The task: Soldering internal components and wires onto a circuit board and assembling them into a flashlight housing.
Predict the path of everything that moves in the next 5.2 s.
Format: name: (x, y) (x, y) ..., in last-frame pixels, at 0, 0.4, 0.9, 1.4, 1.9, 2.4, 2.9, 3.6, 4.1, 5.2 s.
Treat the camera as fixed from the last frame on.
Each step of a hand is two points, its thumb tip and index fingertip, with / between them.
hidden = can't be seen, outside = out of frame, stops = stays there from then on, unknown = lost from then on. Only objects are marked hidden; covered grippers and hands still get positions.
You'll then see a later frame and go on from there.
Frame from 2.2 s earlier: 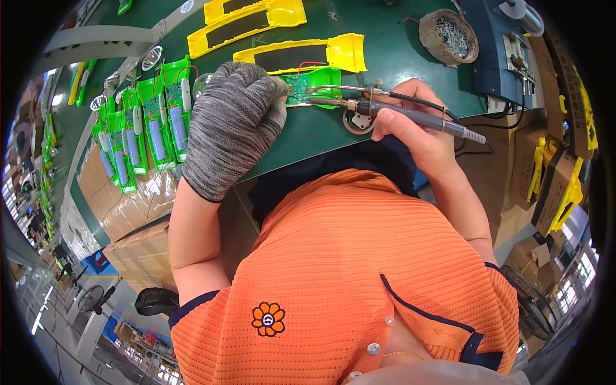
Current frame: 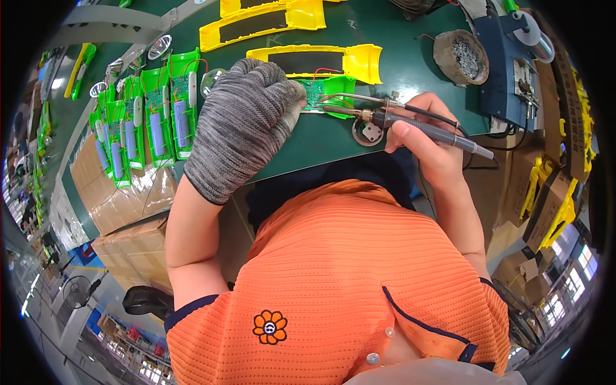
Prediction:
soldering iron with solder feed tube: (414, 127) (414, 126) (498, 136) (484, 123) (473, 114) (468, 121) (478, 122) (486, 123) (477, 111) (471, 121)
green flashlight housing with circuit board: (308, 94) (307, 95) (299, 99) (300, 97) (303, 112) outside outside stops
yellow flashlight cover with solar panel: (313, 63) (313, 63) (313, 63) (318, 63) (312, 86) outside hidden hidden hidden hidden
pair of green flashlight housings: hidden hidden hidden hidden hidden hidden hidden outside (85, 117) hidden
left hand: (292, 105)/(295, 95) (290, 105)/(295, 95) (286, 106)/(289, 98) (285, 63)/(298, 37) (276, 129)/(294, 74) outside unknown
right hand: (396, 126)/(401, 116) (395, 126)/(401, 116) (492, 123)/(497, 120) (479, 111)/(483, 103) (463, 103)/(468, 98) (459, 112)/(463, 110) (471, 114)/(473, 110) (486, 121)/(484, 116) (476, 110)/(475, 100) (465, 116)/(465, 114)

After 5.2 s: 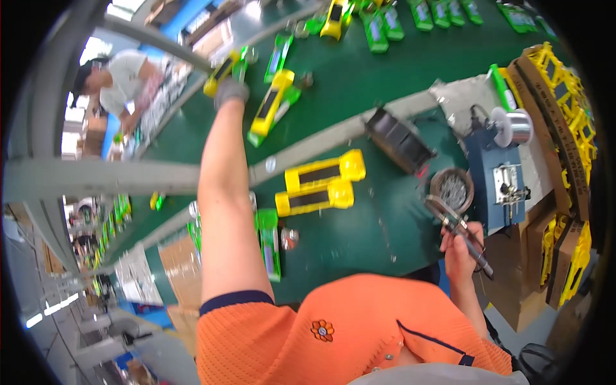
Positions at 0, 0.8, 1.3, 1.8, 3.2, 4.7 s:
green flashlight housing with circuit board: (240, 70) (244, 241) hidden hidden hidden (242, 245)
green flashlight housing with circuit board: (278, 58) (278, 58) (269, 52) (264, 71) (346, 245) (334, 241)
left hand: (237, 83)/(233, 82) (258, 233)/(232, 220) (276, 68)/(261, 62) (276, 84)/(265, 60) (326, 214)/(340, 194) (320, 246)/(320, 230)

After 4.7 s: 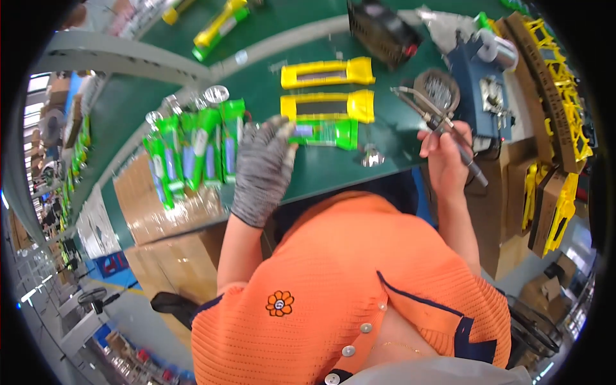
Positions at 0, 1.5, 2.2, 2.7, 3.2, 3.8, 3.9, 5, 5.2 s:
soldering iron with solder feed tube: (449, 133) (399, 149) (399, 148) (398, 148) (398, 148) (399, 146) (399, 146) (404, 144) (430, 145)
green flashlight housing with circuit board: (310, 132) (323, 140) (324, 139) (324, 140) (324, 140) (324, 140) (324, 139) (325, 138) (329, 137)
left hand: (292, 147)/(294, 125) (312, 147)/(317, 138) (314, 147)/(320, 138) (313, 149)/(320, 139) (311, 148)/(319, 138) (310, 149)/(319, 139) (311, 148)/(319, 139) (312, 147)/(319, 138) (317, 146)/(321, 137)
right hand: (443, 136)/(445, 128) (388, 149)/(393, 145) (383, 148)/(388, 144) (384, 150)/(387, 145) (383, 148)/(386, 145) (387, 147)/(388, 143) (386, 147)/(388, 144) (399, 144)/(401, 137) (431, 145)/(433, 138)

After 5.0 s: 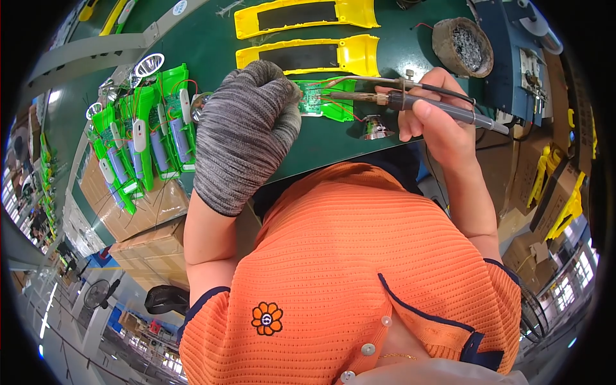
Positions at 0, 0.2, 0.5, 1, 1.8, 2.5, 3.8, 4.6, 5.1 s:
soldering iron with solder feed tube: (424, 105) (461, 114) (509, 132) (501, 125) (485, 120) (430, 85) (430, 100) (426, 101) (425, 102)
yellow flashlight cover with solar panel: (305, 57) (305, 57) (305, 57) (305, 57) (290, 58) (327, 64) (349, 77) stops
green flashlight housing with circuit board: (303, 97) (308, 96) (302, 96) (299, 97) (295, 109) stops
left hand: (285, 107)/(294, 94) (292, 105)/(297, 93) (283, 103)/(289, 94) (286, 106)/(289, 96) (368, 122)/(382, 107) (283, 69)/(287, 57) (306, 77)/(307, 68) stops
right hand: (416, 104)/(418, 94) (464, 115)/(465, 104) (501, 119)/(506, 118) (502, 123)/(499, 120) (484, 116)/(484, 107) (413, 80)/(418, 73) (412, 95)/(413, 91) (402, 97)/(404, 92) (402, 99)/(404, 93)

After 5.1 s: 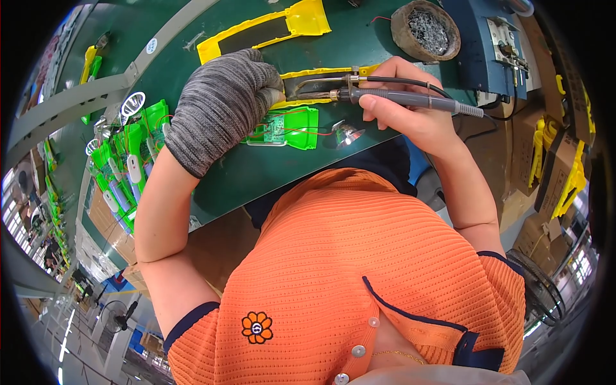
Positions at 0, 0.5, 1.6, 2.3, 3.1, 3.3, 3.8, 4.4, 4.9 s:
soldering iron with solder feed tube: (390, 97) (391, 98) (426, 94) (434, 109) (429, 114) (428, 113) (428, 109) stops
left hand: (274, 94)/(273, 84) (274, 92)/(272, 85) (272, 91)/(272, 80) (313, 101)/(313, 89) (315, 98)/(310, 91) stops
right hand: (365, 99)/(368, 92) (364, 102)/(369, 92) (410, 90)/(410, 78) (429, 104)/(418, 92) (407, 115)/(411, 101) (405, 114)/(410, 100) (403, 113)/(409, 100) (410, 112)/(412, 101) (404, 110)/(410, 98)

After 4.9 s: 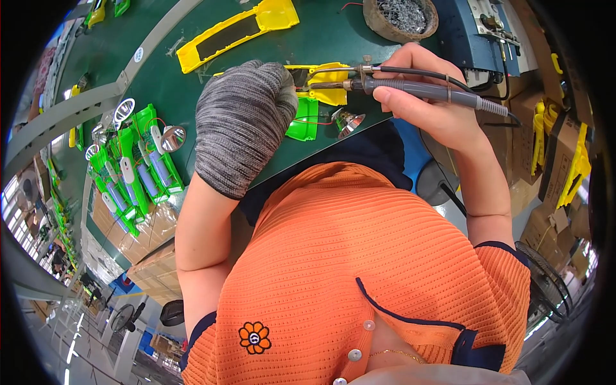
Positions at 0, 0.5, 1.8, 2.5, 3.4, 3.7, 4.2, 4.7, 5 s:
soldering iron with solder feed tube: (409, 90) (409, 89) (479, 95) (420, 91) (409, 60) (423, 84) (430, 89) (408, 60) (390, 46)
yellow flashlight cover with solar panel: (293, 78) (292, 78) (288, 81) (294, 80) (261, 73) (261, 73) (261, 73) (280, 69) (281, 68)
left hand: (290, 89)/(284, 85) (289, 89)/(283, 84) (277, 92)/(276, 86) (290, 89)/(287, 83) (275, 122)/(259, 123) (201, 152)/(192, 149) (229, 105)/(195, 91) (279, 77)/(271, 73) (277, 75)/(268, 73)
right hand: (380, 93)/(386, 81) (382, 92)/(387, 78) (468, 89)/(477, 82) (418, 84)/(410, 79) (409, 54)/(398, 54) (433, 84)/(427, 83) (420, 85)/(419, 78) (370, 64)/(380, 56) (348, 56)/(361, 47)

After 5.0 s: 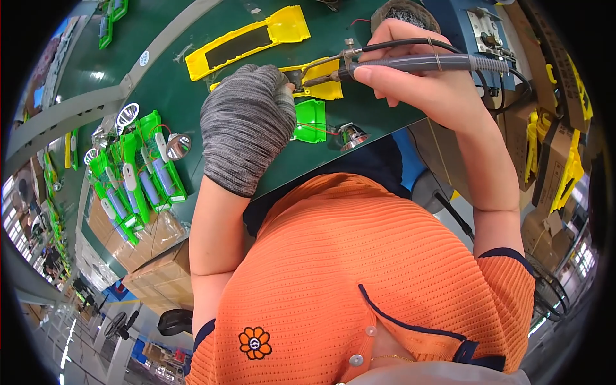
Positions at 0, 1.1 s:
soldering iron with solder feed tube: (399, 65) (414, 62)
right hand: (361, 74)/(372, 65) (380, 68)/(389, 61)

